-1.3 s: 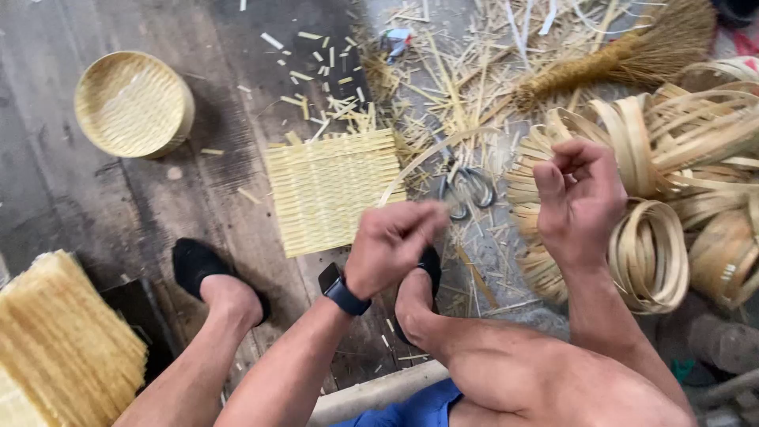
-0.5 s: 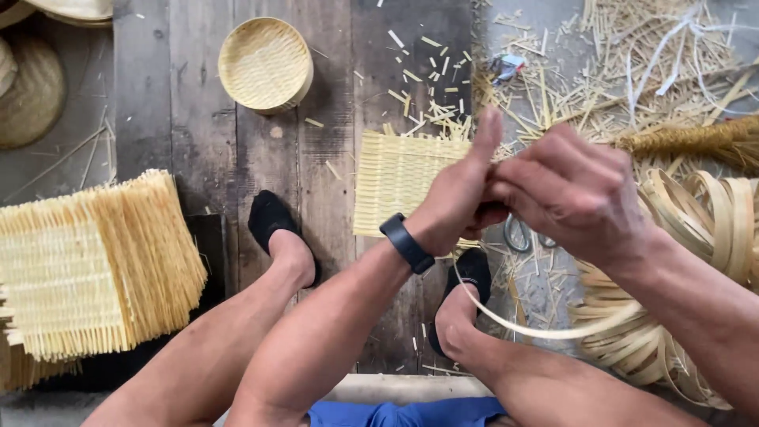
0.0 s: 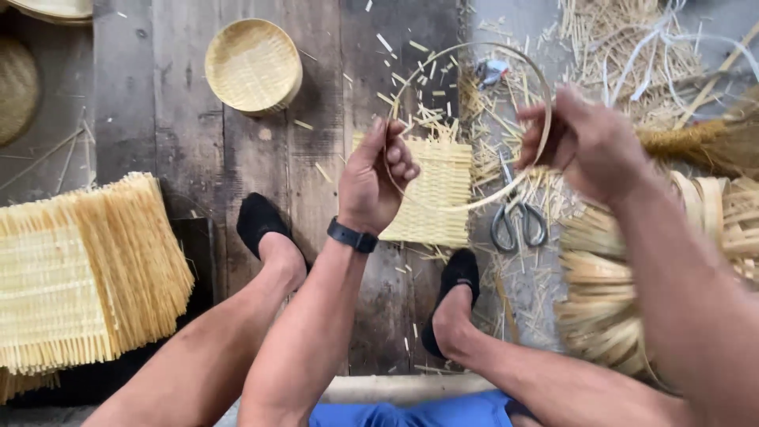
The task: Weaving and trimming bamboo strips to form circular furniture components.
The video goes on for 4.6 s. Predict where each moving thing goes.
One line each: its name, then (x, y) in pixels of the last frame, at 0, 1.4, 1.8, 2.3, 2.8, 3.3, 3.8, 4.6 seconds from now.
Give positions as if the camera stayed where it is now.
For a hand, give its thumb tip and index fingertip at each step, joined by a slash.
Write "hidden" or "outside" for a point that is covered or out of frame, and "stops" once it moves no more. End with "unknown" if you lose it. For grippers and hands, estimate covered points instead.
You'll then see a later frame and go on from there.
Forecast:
thin bamboo hoop: (468, 126) (412, 184) (411, 186) (411, 195) (407, 194) (414, 191) (419, 187) (416, 195)
left hand: (383, 121)/(406, 132) (366, 178)/(362, 171) (365, 182)/(361, 174) (365, 192)/(359, 185) (363, 197)/(356, 189) (418, 151)/(419, 139) (415, 146)/(414, 140) (412, 145)/(407, 146)
right hand: (547, 98)/(520, 122) (452, 184)/(458, 173) (452, 185)/(459, 179) (457, 185)/(462, 182) (454, 189)/(459, 183) (407, 234)/(405, 246) (420, 231)/(416, 224) (402, 242)/(400, 255)

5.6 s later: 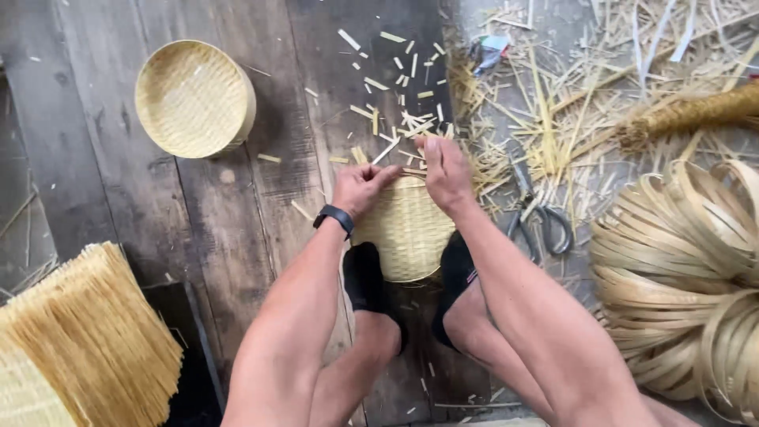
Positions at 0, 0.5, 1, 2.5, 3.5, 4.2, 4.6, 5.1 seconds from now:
thin bamboo hoop: (406, 227) (403, 224) (409, 234) (418, 213) (425, 211) (424, 212) (428, 216) (429, 217)
woven bamboo mat: (406, 228) (402, 225) (409, 232) (414, 203) (420, 205) (418, 209) (422, 213) (423, 215)
metal scissors: (531, 209) (531, 209) (531, 209) (531, 209) (548, 231) (494, 218) (488, 205) (485, 203)
left hand: (392, 163)/(388, 173) (350, 198)/(347, 207) (405, 195)/(383, 155) (409, 258)/(430, 245) (448, 244)/(437, 181) (453, 238)/(425, 180) (448, 242)/(432, 182) (443, 249)/(441, 187)
right hand: (430, 139)/(421, 140) (360, 178)/(384, 179) (518, 163)/(521, 152) (589, 260)/(582, 257) (528, 253)/(528, 258) (500, 238)/(526, 224) (515, 217)/(522, 211) (512, 211)/(519, 209)

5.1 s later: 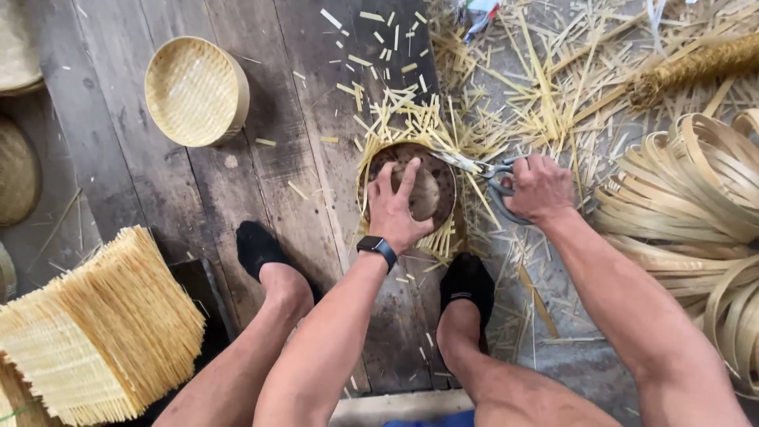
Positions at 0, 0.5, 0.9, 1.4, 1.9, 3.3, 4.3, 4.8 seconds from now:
round wooden mold: (410, 190) (415, 186) (416, 187) (417, 189) (427, 182) (420, 190) stops
metal scissors: (486, 172) (484, 164) (493, 174) (528, 180) (533, 218) (489, 159) (495, 167) (492, 167)
left hand: (428, 221)/(417, 159) (451, 212)/(396, 154) (450, 211)/(398, 154) (498, 200)/(490, 209) (469, 177)/(404, 130) (434, 226)/(438, 165) (440, 216)/(427, 155) (441, 214)/(418, 151)
right hand: (512, 179)/(521, 177) (511, 174)/(522, 167) (520, 179)/(529, 182) (525, 205)/(559, 177) (519, 225)/(523, 226) (491, 178)/(525, 161) (507, 171)/(534, 175) (523, 172)/(535, 176)

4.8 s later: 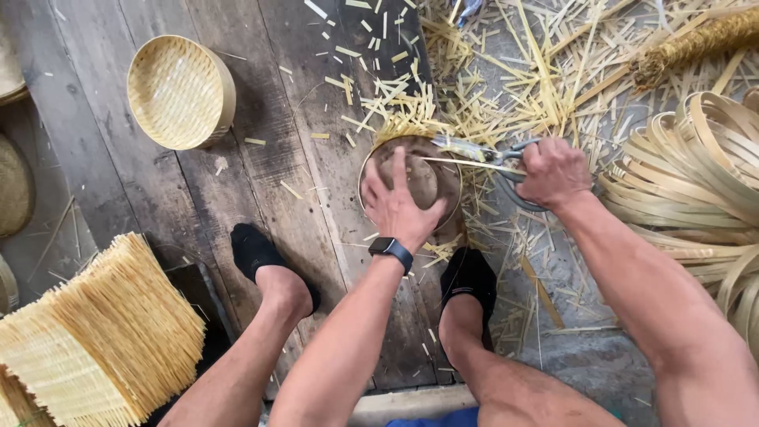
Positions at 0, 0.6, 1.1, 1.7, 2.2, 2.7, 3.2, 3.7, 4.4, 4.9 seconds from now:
thin bamboo hoop: (410, 185) (407, 182) (411, 187) (429, 194) (428, 200) (427, 198) (430, 189) (427, 192) (410, 194) (404, 155)
woven bamboo mat: (410, 183) (407, 180) hidden hidden hidden hidden hidden hidden hidden (396, 155)
round wooden mold: (412, 185) (409, 181) (414, 187) (428, 194) (428, 203) (425, 198) (428, 184) (426, 189) (418, 187) (434, 153)
metal scissors: (492, 157) (490, 155) (495, 158) (536, 140) stops
left hand: (439, 208)/(411, 145) (444, 200)/(403, 144) (441, 210)/(421, 150) (416, 161)/(391, 153) (435, 147)/(425, 148) (376, 190)/(372, 188) (378, 200)/(382, 196) (401, 218)/(405, 214) (380, 215)/(382, 194) (384, 172)/(376, 139)
right hand: (525, 160)/(538, 164) (498, 161)/(533, 161) (499, 171)/(534, 163) (525, 180)/(560, 155) (462, 173)/(465, 170) (475, 207)/(478, 199) (477, 204)/(469, 206) (477, 205)/(465, 217) (463, 196)/(488, 155) (416, 183)/(460, 134)

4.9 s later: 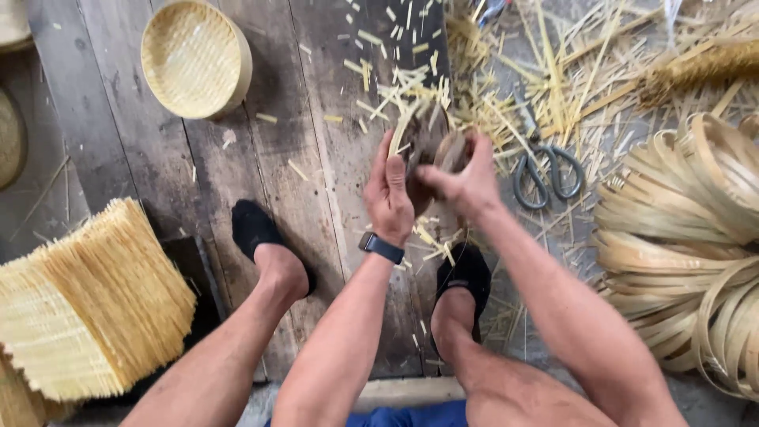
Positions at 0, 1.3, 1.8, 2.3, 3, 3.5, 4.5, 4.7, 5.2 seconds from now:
thin bamboo hoop: (410, 148) (350, 130) (188, 58) (196, 65) hidden hidden hidden hidden hidden
woven bamboo mat: (407, 145) (359, 129) (206, 57) (211, 64) (215, 41) stops
round wooden mold: (436, 152) (518, 183) (521, 196) (517, 197) (415, 182) (397, 192) stops
stack of woven bamboo mats: (89, 299) (89, 299) (89, 299) (89, 299) (89, 299) (89, 299) (111, 310) (106, 300) (115, 231)
left hand: (391, 162)/(384, 131) (356, 177)/(364, 166) (228, 112)/(232, 99) (234, 118)/(234, 104) (378, 175)/(374, 169) (137, 273)/(6, 291) (98, 306)/(55, 313) (95, 288)/(65, 295) (75, 285)/(69, 286)
right hand: (419, 177)/(463, 136) (564, 189)/(536, 154) (558, 196)/(541, 165) (558, 196)/(538, 172) (478, 163)/(441, 156) (472, 201)/(463, 204) (486, 199)/(477, 202) (500, 205)/(490, 210) (492, 213)/(486, 215)

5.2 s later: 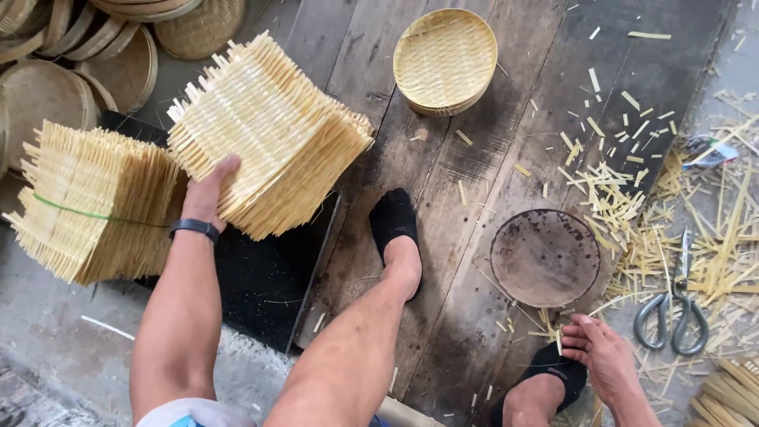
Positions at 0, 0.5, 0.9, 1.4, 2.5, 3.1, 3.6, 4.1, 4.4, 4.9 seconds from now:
woven bamboo mat: hidden (235, 117) (233, 117) (135, 59) (573, 249) (599, 262) (581, 257) (620, 269) stops
left hand: (237, 160)/(213, 156) (211, 183)/(189, 185) (188, 173)/(175, 174) (154, 152)/(155, 155) (502, 230)/(493, 221) (539, 293)/(527, 300) (520, 287)/(520, 288) (553, 291)/(547, 295) outside outside
right hand: (588, 320)/(573, 318) (589, 323)/(573, 319) (587, 324)/(570, 319) (591, 321)/(573, 315) (589, 274)/(602, 264) outside outside outside outside outside

